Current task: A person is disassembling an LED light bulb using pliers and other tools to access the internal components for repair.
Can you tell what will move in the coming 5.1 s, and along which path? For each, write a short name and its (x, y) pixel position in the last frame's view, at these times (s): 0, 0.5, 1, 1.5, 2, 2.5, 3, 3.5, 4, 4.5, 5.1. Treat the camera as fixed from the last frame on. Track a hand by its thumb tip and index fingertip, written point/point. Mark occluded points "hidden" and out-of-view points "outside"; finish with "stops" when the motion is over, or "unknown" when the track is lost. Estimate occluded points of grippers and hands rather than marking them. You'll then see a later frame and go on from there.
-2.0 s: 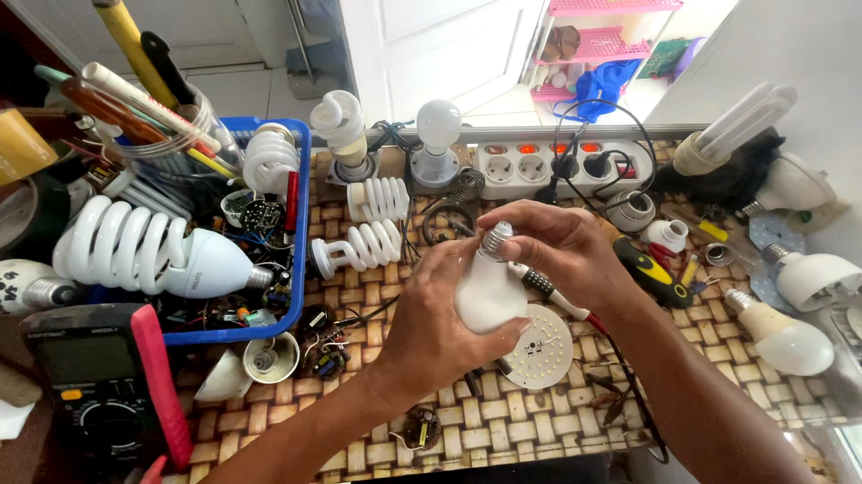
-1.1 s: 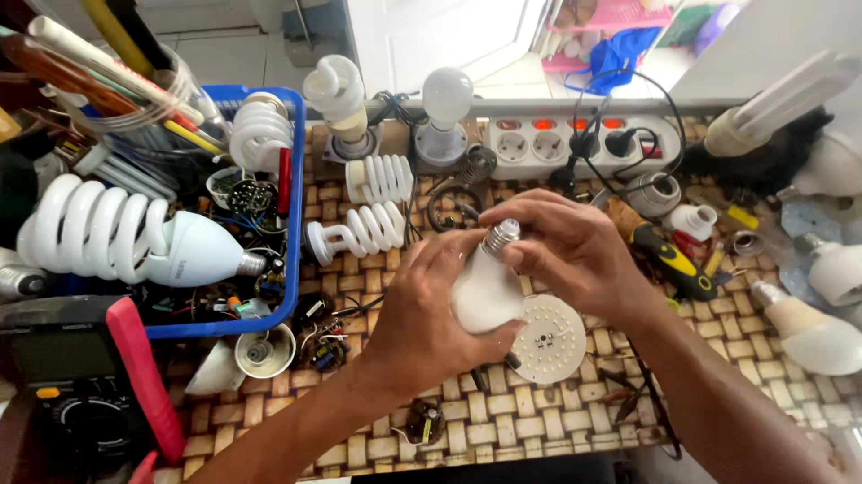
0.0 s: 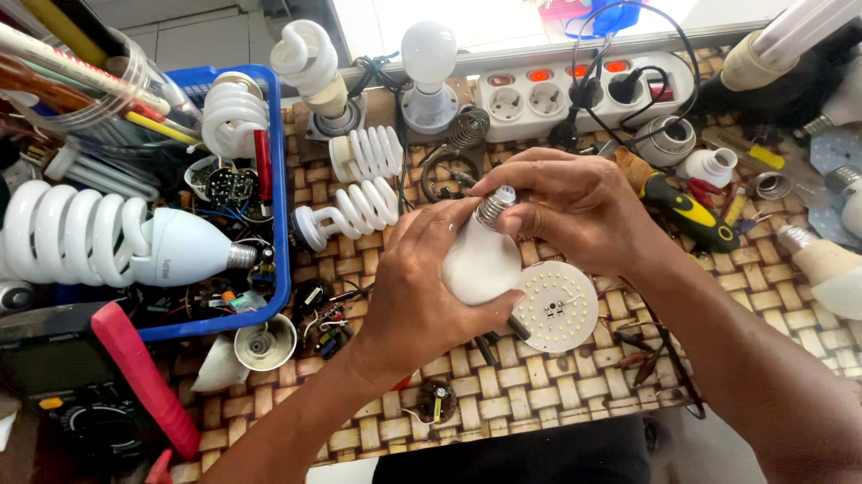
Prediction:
white LED bulb housing with screw base: (482, 254) (488, 261) (487, 265) (487, 261) (491, 267) (487, 270) (493, 292) (486, 277) (478, 254) (477, 231) (451, 217)
left hand: (518, 299)/(476, 204) (521, 311)/(488, 206) (520, 317)/(485, 212) (523, 312)/(484, 208) (529, 313)/(492, 217) (520, 318)/(505, 223) (501, 335)/(523, 244) (521, 323)/(500, 224) (517, 312)/(464, 219) (435, 222)/(475, 197) (467, 244)/(429, 180)
right hand: (502, 221)/(479, 192) (508, 219)/(482, 194) (514, 222)/(485, 201) (504, 224)/(482, 193) (502, 220)/(484, 195) (502, 225)/(483, 199) (537, 232)/(484, 205) (510, 223)/(476, 214) (512, 207)/(469, 188) (552, 180)/(523, 150) (535, 179)/(499, 134)

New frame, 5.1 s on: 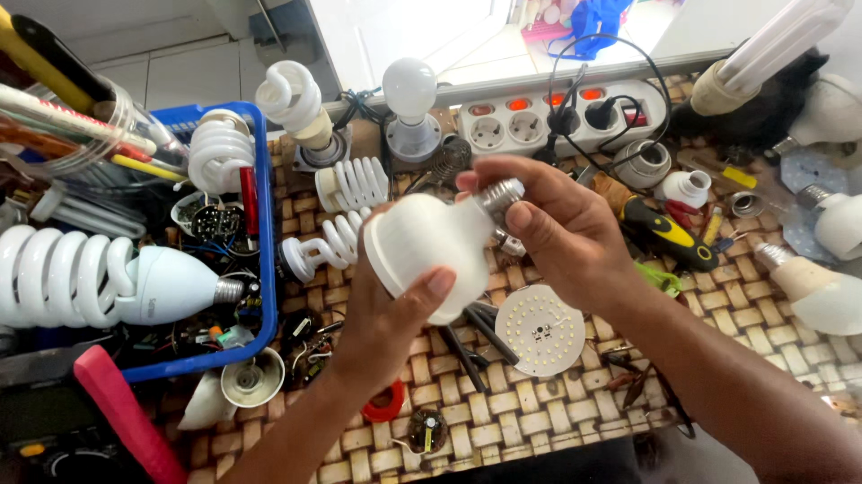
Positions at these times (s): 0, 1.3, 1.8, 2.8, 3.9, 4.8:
white LED bulb housing with screw base: (434, 249) (277, 251) (334, 256) (403, 247) (397, 248) (392, 252)
long-handled round-jaw crimping tool: (469, 336) (474, 242) (495, 233) (484, 214) (477, 224) (471, 233)
left hand: (450, 275)/(413, 210) (315, 287)/(206, 225) (397, 286)/(259, 234) (433, 268)/(419, 288) (374, 214)/(353, 199) (394, 238)/(360, 213)
right hand: (512, 212)/(478, 167) (476, 258)/(454, 236) (498, 230)/(450, 205) (491, 236)/(472, 212) (478, 243)/(476, 209) (477, 260)/(471, 229)

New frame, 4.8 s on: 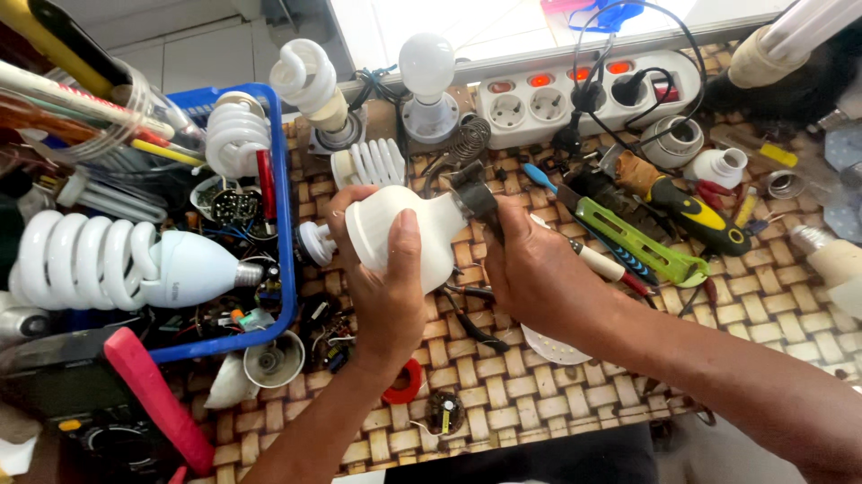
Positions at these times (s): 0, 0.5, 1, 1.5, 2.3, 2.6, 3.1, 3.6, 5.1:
white LED bulb housing with screw base: (407, 235) (409, 228) (416, 226) (425, 231) (420, 216) (423, 224) (433, 233) stops
long-handled round-jaw crimping tool: (488, 215) (486, 211) (492, 204) (493, 209) (499, 195) (498, 199) (499, 203) stops
left hand: (409, 221)/(374, 195) (442, 235)/(374, 189) (433, 256)/(343, 171) (458, 255)/(394, 208) (443, 233)/(368, 174) (457, 252)/(375, 187) (477, 271)/(383, 203) (459, 260)/(378, 190) (465, 276)/(390, 190)
right hand: (493, 243)/(487, 211) (489, 242)/(488, 217) (497, 233)/(495, 200) (495, 240)/(502, 233) (499, 224)/(500, 210) (497, 230)/(501, 214) (497, 234)/(505, 226) (501, 232)/(501, 211) (487, 235)/(482, 233)

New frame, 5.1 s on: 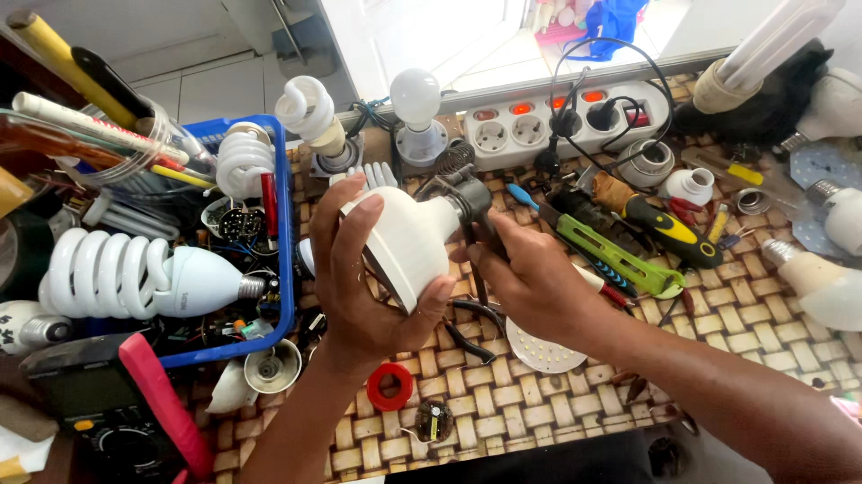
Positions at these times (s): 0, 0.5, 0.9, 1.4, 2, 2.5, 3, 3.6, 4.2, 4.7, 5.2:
white LED bulb housing with screw base: (408, 242) (347, 235) (374, 227) (394, 236) (401, 278) (360, 299) (350, 297) (357, 292) (429, 298) (429, 304) (445, 296)
long-handled round-jaw crimping tool: (480, 223) (431, 292) (406, 308) (432, 368) stops
small black-handled pliers: (471, 327) (471, 327) (471, 327) (471, 327) (471, 327) (471, 327) (453, 312) (478, 191) (494, 199) (469, 227) (467, 223)
left hand: (442, 281)/(375, 205) (329, 272)/(289, 181) (346, 236)/(331, 177) (357, 223)/(353, 184) (403, 277)/(373, 234) (348, 301)/(332, 254) (312, 308)/(323, 251) (306, 317)/(346, 254) (450, 326)/(404, 256) (453, 304)/(429, 267) (458, 283)/(451, 246)
right hand: (470, 249)/(466, 247) (448, 317)/(430, 266) (415, 335)/(402, 286) (486, 214)/(489, 166) (477, 214)/(472, 221) (463, 314)/(469, 297) (474, 310)/(475, 294) (499, 201)/(503, 206) (468, 254)/(488, 220) (457, 262)/(480, 251) (452, 257)/(468, 252)

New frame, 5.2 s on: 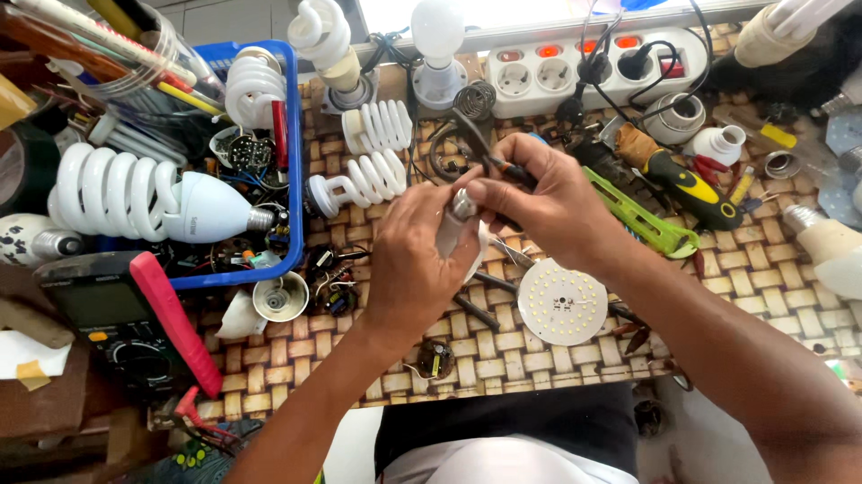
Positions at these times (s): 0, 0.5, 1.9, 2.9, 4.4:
white LED bulb housing with screw base: (461, 231) (431, 223) (432, 205) (405, 181) (426, 190)
small black-handled pliers: (490, 156) (500, 172) (509, 192) (519, 215) (483, 171)
left hand: (475, 219)/(470, 181) (440, 202)/(429, 178) (452, 208)/(436, 176) (451, 211)/(448, 179) (466, 215)/(459, 183)
right hand: (471, 192)/(487, 188) (504, 189)/(529, 183) (509, 210)/(535, 209) (530, 223)/(544, 259) (472, 217)/(500, 220)

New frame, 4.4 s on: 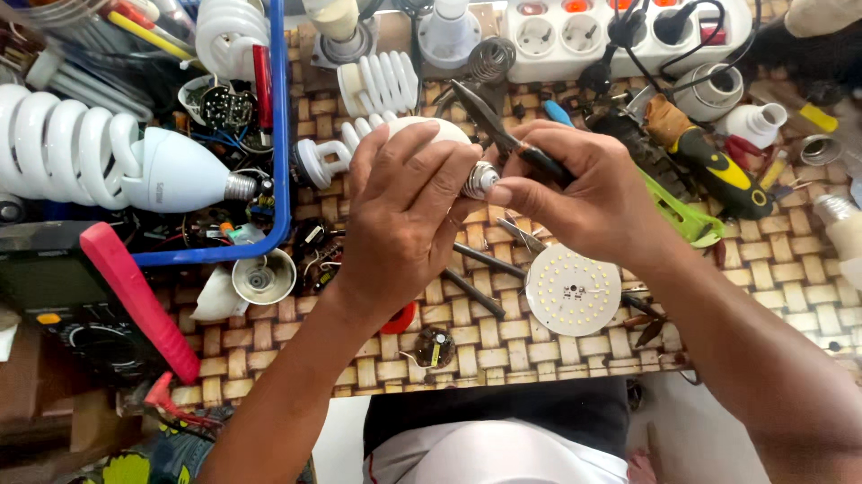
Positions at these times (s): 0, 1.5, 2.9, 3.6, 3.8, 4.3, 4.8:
white LED bulb housing with screw base: (438, 159) (357, 131) (461, 133) (471, 157) (456, 155) (455, 161) (466, 176)
small black-handled pliers: (509, 138) (573, 89) (515, 234) stops
left hand: (483, 191)/(477, 151) (333, 96)/(304, 47) (457, 133)/(442, 95) (466, 136)/(454, 110) (448, 130)/(432, 104) (453, 132)/(438, 109) (474, 152)/(459, 126)
right hand: (490, 193)/(520, 198) (573, 106)/(573, 136) (573, 182)/(606, 193) (583, 126)/(572, 87) (591, 123)/(599, 93) (573, 202)/(582, 176) (552, 192)/(547, 188)

